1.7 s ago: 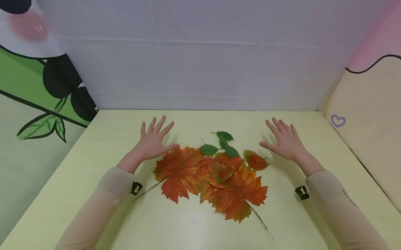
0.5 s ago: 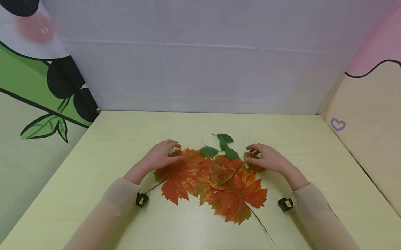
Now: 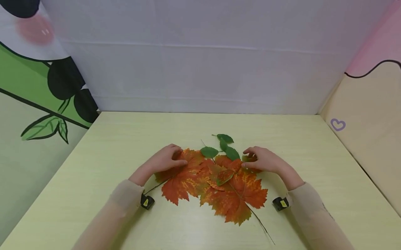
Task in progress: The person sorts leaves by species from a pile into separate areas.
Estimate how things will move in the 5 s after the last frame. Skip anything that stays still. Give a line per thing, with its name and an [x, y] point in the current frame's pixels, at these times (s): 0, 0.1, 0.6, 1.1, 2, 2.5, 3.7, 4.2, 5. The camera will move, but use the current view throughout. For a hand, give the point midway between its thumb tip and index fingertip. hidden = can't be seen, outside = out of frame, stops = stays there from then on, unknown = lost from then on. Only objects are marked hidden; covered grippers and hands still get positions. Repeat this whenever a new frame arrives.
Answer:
broad orange maple leaf: [181, 174] [181, 174] [181, 173] [177, 169] [162, 160] [156, 150] [139, 137] [138, 134] [131, 134]
orange-yellow maple leaf: [237, 196] [237, 196] [237, 196] [234, 194] [221, 190] [219, 189] stops
pointed red-orange maple leaf: [212, 172] [212, 172] [212, 172] [211, 170] [206, 165] stops
small green-edged teardrop leaf: [222, 175] [222, 175] [222, 175] [221, 172] [214, 166] stops
left hand: [180, 157] [180, 157] [177, 157] [173, 154] [155, 145] [145, 139] [123, 128] [122, 125] [120, 121]
right hand: [237, 159] [237, 159] [234, 161] [233, 161] [231, 164] stops

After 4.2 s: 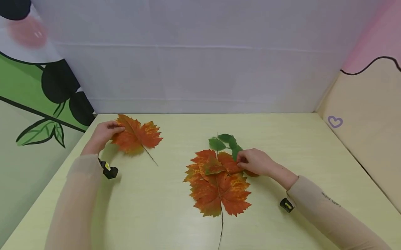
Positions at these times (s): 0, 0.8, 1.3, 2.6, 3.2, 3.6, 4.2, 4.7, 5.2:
broad orange maple leaf: [137, 136] [129, 136] hidden [128, 136] [129, 134] [132, 136] stops
right hand: [232, 165] [232, 166] [234, 166] [233, 166] [231, 167] [231, 166] [234, 165] [238, 167] [242, 164]

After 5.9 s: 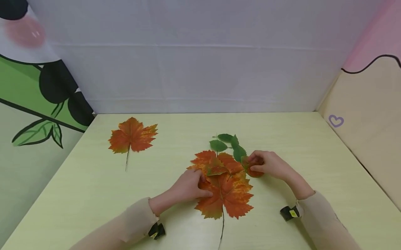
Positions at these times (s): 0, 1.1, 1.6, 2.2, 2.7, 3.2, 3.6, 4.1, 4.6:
orange-yellow maple leaf: [224, 193] [220, 166] [201, 150] [187, 143] [176, 138] [171, 136] stops
left hand: [202, 189] [204, 164] [190, 149] [174, 138] [163, 133] [158, 129] stops

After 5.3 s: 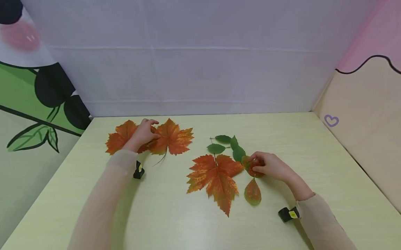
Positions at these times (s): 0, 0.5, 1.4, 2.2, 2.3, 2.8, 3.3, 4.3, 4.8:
pointed red-orange maple leaf: [217, 178] [217, 178] [217, 178] [218, 180] [218, 181] [215, 191] stops
small red-orange oval leaf: [256, 169] [256, 169] [256, 169] [256, 169] [256, 169] [256, 168] [255, 166] [270, 146] [277, 139]
left hand: [155, 129] [151, 128] [178, 136] [210, 170] [210, 171] [208, 179] [196, 174] stops
right hand: [245, 165] [245, 165] [244, 165] [244, 165] [244, 165] [244, 165] [246, 163] [260, 142] [268, 132]

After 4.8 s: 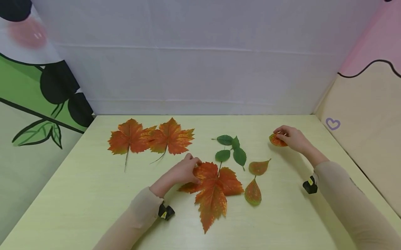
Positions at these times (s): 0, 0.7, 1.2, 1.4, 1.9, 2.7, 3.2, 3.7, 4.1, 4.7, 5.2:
small red-orange oval leaf: [278, 140] [290, 132] [299, 131] [299, 132] [302, 131] [306, 132] stops
right hand: [269, 134] [283, 125] [292, 125] [293, 126] [298, 125] [307, 127] [305, 126] [283, 137] [265, 154] [251, 171] [250, 171]

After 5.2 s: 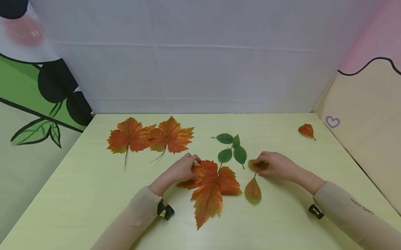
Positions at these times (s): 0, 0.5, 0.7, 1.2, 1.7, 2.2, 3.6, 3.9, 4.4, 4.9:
small orange-green oval leaf: [258, 165] [256, 164] [257, 161] [261, 150] [272, 144] [282, 135] [300, 130] stops
right hand: [250, 169] [250, 167] [252, 162] [258, 150] [266, 143] [277, 133] [299, 128] [300, 127] [303, 126] [283, 138]

